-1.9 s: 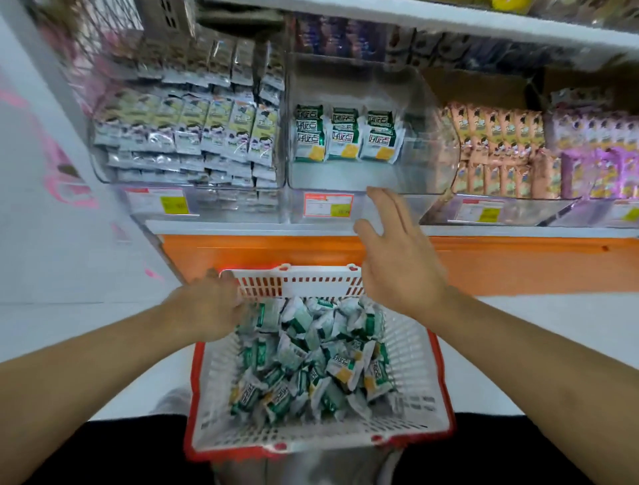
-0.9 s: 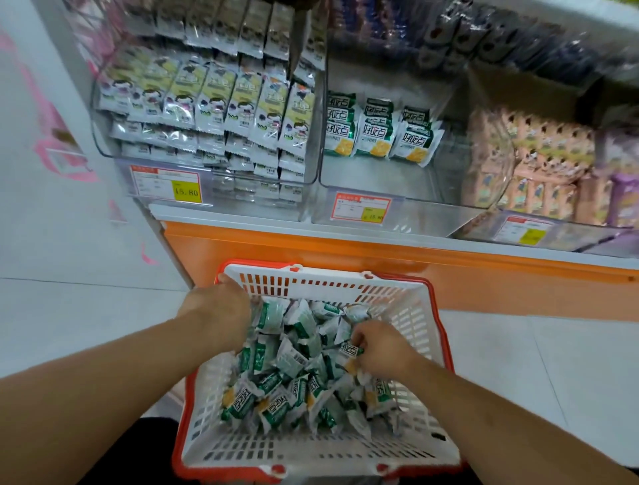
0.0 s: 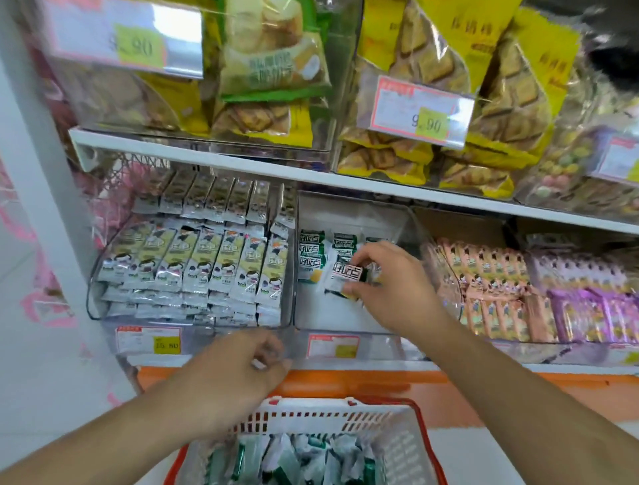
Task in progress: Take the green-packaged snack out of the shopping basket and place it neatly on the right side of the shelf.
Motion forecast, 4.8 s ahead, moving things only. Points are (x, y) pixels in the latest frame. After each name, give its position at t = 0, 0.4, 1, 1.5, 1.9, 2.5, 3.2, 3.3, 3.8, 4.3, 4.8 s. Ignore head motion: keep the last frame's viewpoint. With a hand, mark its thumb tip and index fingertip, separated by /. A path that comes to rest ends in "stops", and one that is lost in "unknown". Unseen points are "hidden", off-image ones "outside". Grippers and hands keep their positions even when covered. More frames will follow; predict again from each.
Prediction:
green and white snack packet: (344, 275) (312, 271) (314, 278) stops
green and white snack packet: hidden hidden hidden hidden hidden (323, 416) (348, 279) (345, 278) (345, 281) stops
left hand: (294, 354)/(291, 346) (272, 349)/(280, 356) (274, 367)/(276, 367) (214, 471)/(189, 435) outside/(179, 422) (335, 435)/(321, 428) (315, 359)/(327, 315) (317, 358)/(328, 314) (310, 362)/(326, 313) (257, 414)/(251, 403) (176, 484)/(179, 423)
right hand: (341, 287)/(350, 268) (305, 282)/(310, 261) (328, 279)/(334, 263) outside/(282, 440) (291, 469)/(296, 461) (322, 431)/(327, 405) (348, 278)/(350, 263) (345, 277)/(346, 261) (354, 277)/(353, 254) (328, 415)/(326, 408) (256, 475)/(270, 448)

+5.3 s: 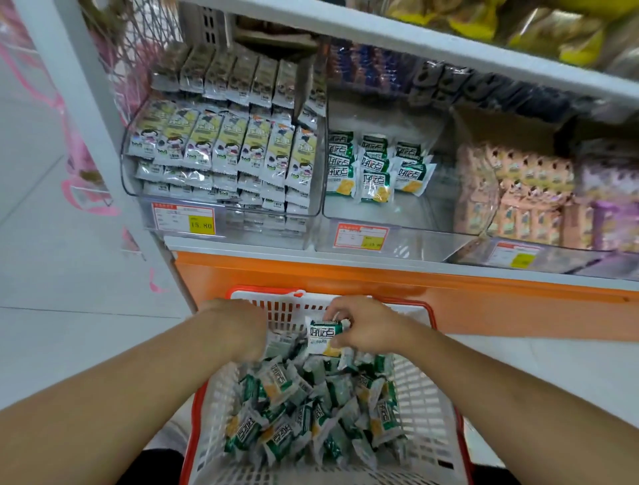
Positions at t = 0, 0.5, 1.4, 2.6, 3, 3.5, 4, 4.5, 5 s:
green and white snack packet: (324, 337) (397, 259) (414, 187) stops
green and white snack packet: hidden hidden hidden hidden (273, 396) (320, 340) (372, 228) (340, 187) (339, 187)
left hand: (249, 339)/(248, 338) (410, 258)/(401, 237) (420, 187)/(417, 169) (257, 328)/(228, 298) (260, 339)/(231, 325) (299, 315)/(272, 323) (354, 229)/(350, 232) (309, 239)/(304, 254) (311, 239)/(300, 258)
right hand: (328, 343)/(323, 319) (411, 265)/(408, 240) (473, 207)/(493, 147) (350, 363)/(341, 341) (267, 399)/(274, 371) (311, 347)/(310, 319) (369, 230)/(378, 210) (330, 189)/(341, 172) (334, 183)/(352, 164)

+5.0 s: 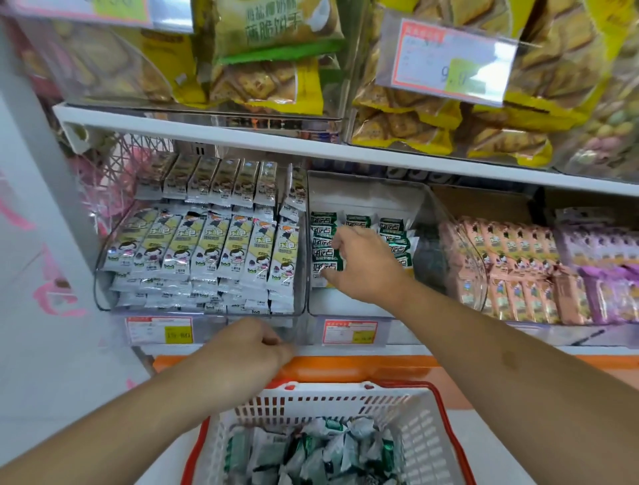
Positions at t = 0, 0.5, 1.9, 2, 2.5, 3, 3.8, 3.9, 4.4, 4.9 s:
green and white snack packet: hidden hidden outside outside (367, 362) (379, 268) (362, 277) (365, 277) stops
left hand: (295, 343)/(285, 364) (233, 422)/(215, 434) (216, 463)/(205, 440) (204, 465)/(201, 465) (365, 364)/(352, 358) (341, 342)/(340, 328) (341, 347)/(341, 332) (340, 348)/(342, 333) (253, 419)/(237, 412) (245, 463)/(187, 419)
right hand: (319, 270)/(335, 249) (300, 468)/(295, 439) outside outside/(297, 465) (354, 393)/(349, 336) (373, 279)/(374, 254) (361, 289)/(358, 260) (361, 289)/(359, 253) (337, 434)/(352, 433) outside/(304, 464)

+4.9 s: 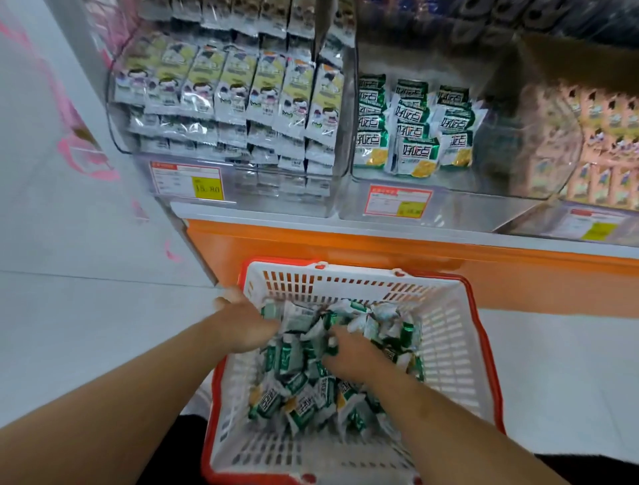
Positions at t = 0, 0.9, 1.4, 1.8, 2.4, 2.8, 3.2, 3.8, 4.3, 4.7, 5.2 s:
green and white snack packet: hidden (419, 221) (439, 165) (437, 164) (463, 159) stops
green and white snack packet: hidden hidden hidden hidden hidden hidden hidden (367, 320) (415, 199) (378, 149) (371, 160)
left hand: (278, 322)/(223, 284) (478, 234)/(467, 208) (479, 160)/(469, 134) (468, 159)/(467, 132) (510, 142)/(507, 125) (302, 301)/(285, 286) (280, 316)/(229, 288) (258, 318)/(236, 286) (398, 208)/(384, 201) (322, 203)/(320, 202) (323, 206)/(320, 202)
right hand: (320, 356)/(329, 333) (489, 232)/(500, 199) (560, 151)/(587, 85) (553, 150)/(585, 86) (558, 157)/(575, 114) (413, 330)/(406, 312) (375, 314)/(380, 307) (383, 325)/(369, 300) (410, 210)/(419, 169) (377, 156)/(379, 130) (367, 165)/(366, 137)

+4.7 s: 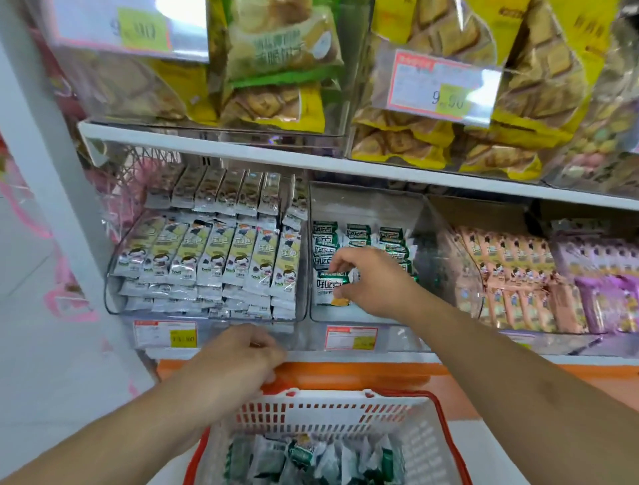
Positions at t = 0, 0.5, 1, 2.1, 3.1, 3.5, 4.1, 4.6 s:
green and white snack packet: hidden hidden hidden (310, 458) (382, 290) (366, 296) stops
left hand: (285, 349)/(283, 347) (285, 351)/(283, 345) (246, 427)/(238, 431) (273, 455)/(247, 462) (343, 345)/(346, 300) (351, 346)/(350, 295) (341, 365)/(348, 343) (234, 449)/(188, 418)
right hand: (333, 294)/(332, 274) (325, 299)/(323, 276) (307, 445)/(301, 437) (323, 479)/(292, 437) (386, 290)/(383, 273) (369, 294)/(361, 281) (387, 293)/(388, 276) outside/(316, 452)

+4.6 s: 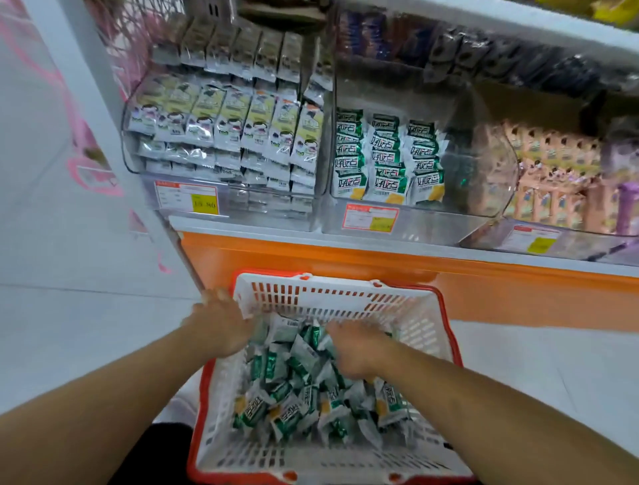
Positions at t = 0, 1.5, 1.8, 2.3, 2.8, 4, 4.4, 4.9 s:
green and white snack packet: hidden (440, 209) (443, 184) (432, 194) (431, 194) (431, 194) (431, 194) hidden
green and white snack packet: hidden hidden hidden hidden hidden (381, 338) (378, 310) (384, 196)
left hand: (255, 313)/(214, 287) (448, 211)/(437, 186) (449, 184)/(442, 166) (437, 197)/(429, 173) (463, 178)/(459, 170) (273, 346)/(252, 298) (368, 312)/(357, 291) (374, 198)/(364, 187)
right hand: (344, 357)/(326, 326) (512, 176)/(503, 149) (523, 180)/(519, 142) (514, 176)/(515, 146) (528, 178)/(526, 150) (384, 340)/(378, 331) (396, 307)/(351, 255) (388, 212)/(395, 180)

